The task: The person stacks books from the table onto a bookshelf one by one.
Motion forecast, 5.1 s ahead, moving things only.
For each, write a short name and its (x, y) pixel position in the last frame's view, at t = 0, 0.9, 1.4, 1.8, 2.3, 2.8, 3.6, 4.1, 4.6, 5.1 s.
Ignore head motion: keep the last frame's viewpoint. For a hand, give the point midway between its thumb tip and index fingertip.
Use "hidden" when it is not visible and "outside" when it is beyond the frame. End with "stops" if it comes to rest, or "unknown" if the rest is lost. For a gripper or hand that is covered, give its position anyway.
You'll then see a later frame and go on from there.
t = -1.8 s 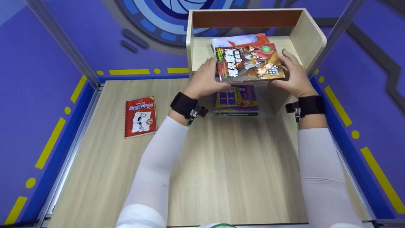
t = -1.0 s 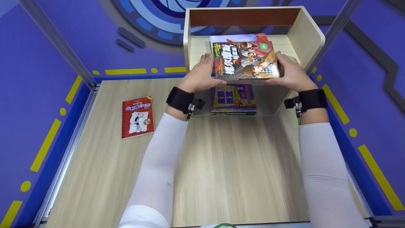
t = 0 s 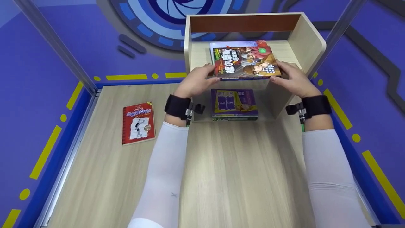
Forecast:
brown illustrated detective book: (246, 62) (245, 56) stops
left hand: (222, 77) (221, 75) (220, 73) (219, 74) (218, 73) (219, 72) (219, 72) (216, 90) (206, 131) unknown
right hand: (274, 71) (276, 67) (278, 66) (276, 67) (274, 68) (275, 68) (274, 69) (275, 89) (255, 126) (243, 143)

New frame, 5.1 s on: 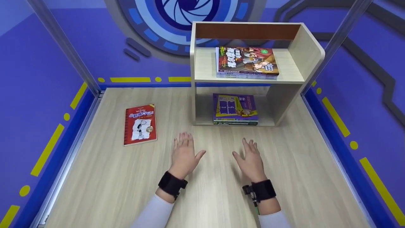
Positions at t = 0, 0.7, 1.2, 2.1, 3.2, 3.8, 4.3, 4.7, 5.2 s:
red Wimpy Kid book: (140, 124) (140, 124) (140, 124) (142, 128) (180, 154) (196, 164) (204, 168) (212, 169) (216, 182)
right hand: (241, 147) (212, 140) (171, 139) (159, 144) (204, 142) (214, 150) (220, 150) (225, 149) (221, 156)

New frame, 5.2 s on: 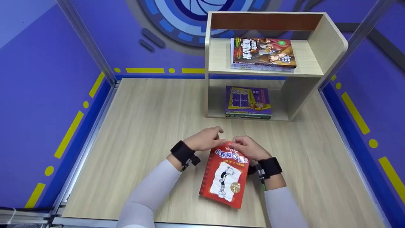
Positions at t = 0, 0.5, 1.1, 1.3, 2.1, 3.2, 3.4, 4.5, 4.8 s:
red Wimpy Kid book: (226, 174) (225, 176) (225, 146) (226, 140) (234, 140) (233, 137) (237, 134) (260, 95) (264, 80)
left hand: (227, 140) (226, 153) (211, 132) (209, 133) (213, 138) (215, 134) (221, 136) (237, 98) (238, 83)
right hand: (232, 148) (232, 149) (248, 137) (251, 138) (257, 142) (259, 140) (260, 143) (287, 106) (292, 92)

